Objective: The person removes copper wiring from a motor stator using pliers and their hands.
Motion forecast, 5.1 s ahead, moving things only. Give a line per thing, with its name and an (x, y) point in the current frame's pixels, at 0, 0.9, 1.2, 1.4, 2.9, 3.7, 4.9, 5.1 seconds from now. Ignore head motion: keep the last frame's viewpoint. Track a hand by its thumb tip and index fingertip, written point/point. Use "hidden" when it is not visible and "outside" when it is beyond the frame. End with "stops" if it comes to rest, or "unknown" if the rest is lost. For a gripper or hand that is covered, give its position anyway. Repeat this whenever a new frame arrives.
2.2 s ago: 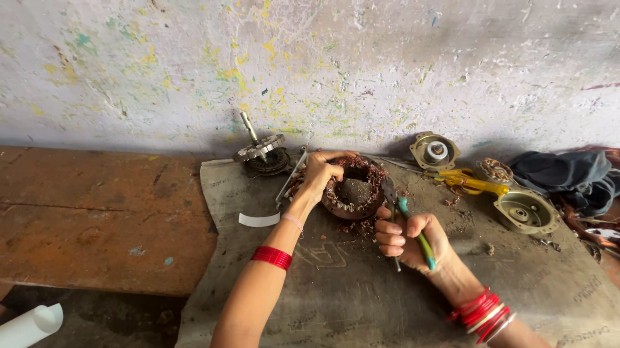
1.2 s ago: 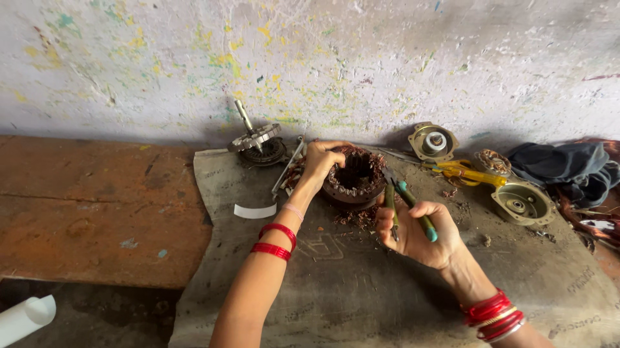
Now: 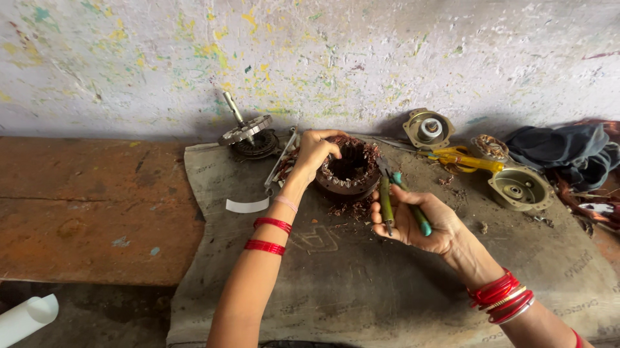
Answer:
green-handled cutting pliers: (395, 190) (393, 197) (392, 183) (395, 189) (426, 154) (419, 161) (423, 158) (411, 164)
left hand: (337, 152)/(345, 136) (334, 156)/(342, 138) (330, 155)/(333, 131) (328, 156)/(331, 133) (383, 159)/(377, 142) (394, 155)/(388, 145) (335, 119)/(334, 117) (348, 125)/(342, 138)
right hand: (394, 186)/(375, 194) (394, 198)/(379, 198) (401, 181)/(393, 176) (404, 181)/(396, 176) (448, 178)/(442, 131) (445, 175)/(430, 131) (437, 182)/(432, 135) (431, 178)/(422, 135)

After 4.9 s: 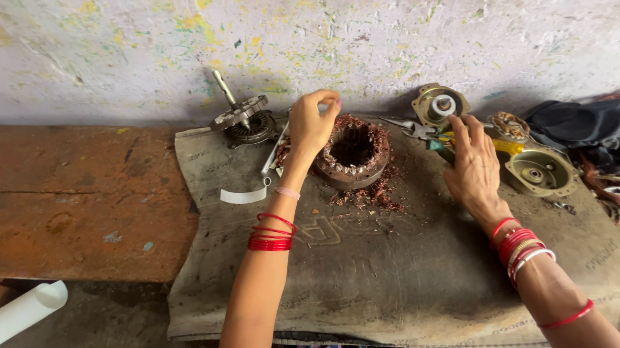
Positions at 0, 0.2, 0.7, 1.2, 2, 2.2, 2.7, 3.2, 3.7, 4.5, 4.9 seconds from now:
green-handled cutting pliers: (439, 141) (426, 148) (423, 143) (430, 145) (424, 149) (422, 149) (419, 148) (416, 147) (414, 155) (416, 174) (406, 177)
left hand: (340, 99)/(339, 97) (354, 105)/(348, 120) (355, 107)/(349, 120) (355, 107)/(348, 119) (355, 109)/(350, 119) (355, 109)/(350, 118) (354, 110)/(348, 118) (369, 124)/(356, 124) (367, 121)/(357, 124) (368, 121)/(360, 123) (364, 121)/(361, 120)
right hand: (454, 167)/(451, 115) (448, 164)/(439, 116) (443, 166)/(439, 116) (449, 171)/(439, 127) (443, 174)/(432, 131) (443, 174)/(432, 131) (439, 173)/(428, 129) (443, 171)/(423, 136) (437, 179)/(432, 153) (426, 204)/(407, 187) (428, 197)/(398, 186)

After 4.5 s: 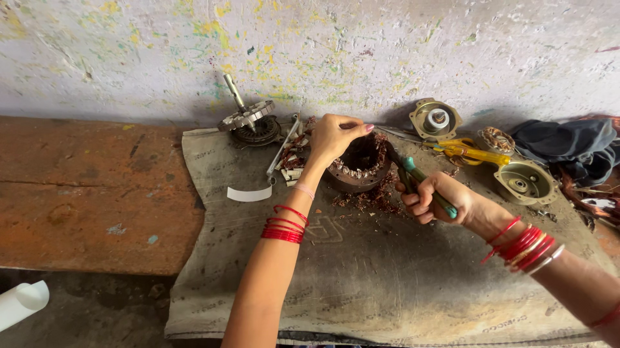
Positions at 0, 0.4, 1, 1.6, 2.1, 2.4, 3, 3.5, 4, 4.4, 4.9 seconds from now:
green-handled cutting pliers: (413, 176) (407, 176) (442, 174) (411, 179) (420, 162) (420, 161) (416, 160) (410, 157) (412, 165) (416, 170) (416, 172)
left hand: (370, 127)/(361, 129) (366, 127)/(363, 126) (367, 126)/(361, 126) (370, 126)/(361, 128) (365, 120)/(358, 126) (362, 115)/(353, 135) (362, 118)/(357, 127) (362, 119)/(355, 125) (359, 120)/(356, 131) stops
right hand: (423, 204)/(404, 188) (427, 194)/(399, 184) (448, 182)/(431, 178) (423, 206)/(382, 182) (442, 194)/(431, 147) (440, 186)/(431, 142) (435, 180)/(429, 143) (432, 176)/(428, 148) (427, 192)/(419, 177) (428, 198)/(407, 184) (421, 192)/(406, 188)

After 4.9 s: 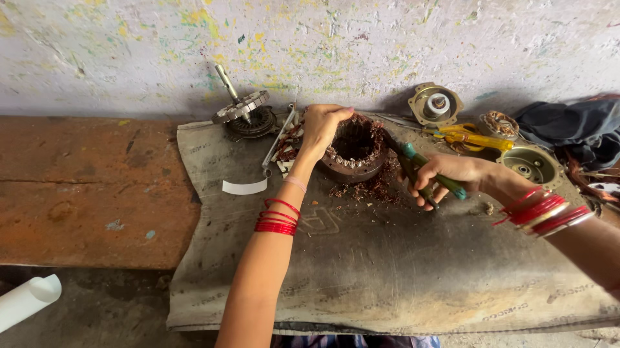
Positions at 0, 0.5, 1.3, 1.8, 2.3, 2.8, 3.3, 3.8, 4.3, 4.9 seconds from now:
green-handled cutting pliers: (415, 163) (419, 145) (417, 148) (417, 156) (430, 159) (448, 157) (428, 164) (426, 161) (417, 163) (424, 153)
left hand: (350, 112)/(350, 113) (352, 113)/(350, 115) (353, 113)/(351, 116) (359, 121)/(356, 116) (359, 123)/(358, 115) (359, 123)/(356, 117) (361, 123)/(357, 117) (362, 125)/(357, 118) (358, 125)/(353, 122) (351, 123)/(350, 119)
right hand: (419, 184)/(404, 180) (439, 157)/(443, 157) (445, 168)/(438, 149) (435, 183)/(426, 176) (451, 183)/(434, 179) (439, 176)/(448, 180) (429, 179)/(440, 172) (422, 173)/(438, 179) (410, 178)/(425, 186) (433, 160)/(416, 154)

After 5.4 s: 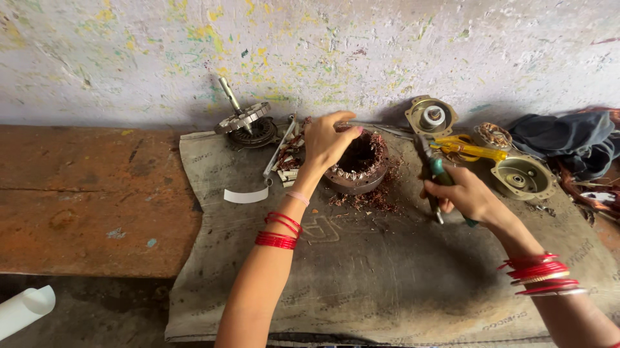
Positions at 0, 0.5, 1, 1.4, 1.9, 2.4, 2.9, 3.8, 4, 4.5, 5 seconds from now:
green-handled cutting pliers: (436, 174) (445, 125) (434, 133) (434, 135) (433, 136) (432, 136) (429, 137) (419, 153) (417, 155) (421, 158) (421, 158)
small stator with copper coils: (492, 137) (492, 137) (492, 137) (492, 137) (492, 137) (492, 137) (492, 137) (492, 137) (492, 137) (487, 134) (476, 115)
left hand: (360, 131)/(354, 121) (391, 155)/(378, 141) (379, 149)/(379, 149) (396, 129)/(390, 134) (387, 151)/(387, 148) (373, 152)/(382, 129) (365, 157)/(379, 128) (369, 133)/(363, 125) (371, 135)/(363, 129) stops
right hand: (427, 184)/(423, 183) (436, 131)/(434, 126) (422, 143)/(429, 140) (423, 143)/(427, 139) (423, 143)/(425, 136) (422, 143)/(426, 136) (425, 145)/(429, 129) (421, 166)/(414, 137) (408, 164)/(414, 140) (472, 137)/(499, 133) (458, 126)/(484, 112)

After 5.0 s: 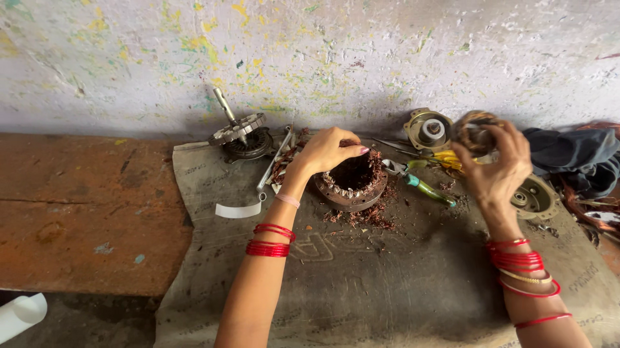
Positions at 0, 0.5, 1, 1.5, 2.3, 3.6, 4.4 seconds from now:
small stator with copper coils: (477, 133) (413, 159) (419, 158) (412, 150) (407, 137) (427, 166) (513, 129)
left hand: (364, 152)/(356, 145) (410, 151)/(408, 121) (409, 157)/(415, 138) (412, 158)/(414, 128) (395, 134)/(398, 114) (419, 156)/(430, 124) (344, 109)/(349, 98)
right hand: (458, 144)/(486, 131) (393, 179)/(420, 147) (398, 180)/(426, 150) (420, 159)/(435, 143) (449, 146)/(456, 139) (458, 168)/(429, 145) (501, 137)/(539, 127)

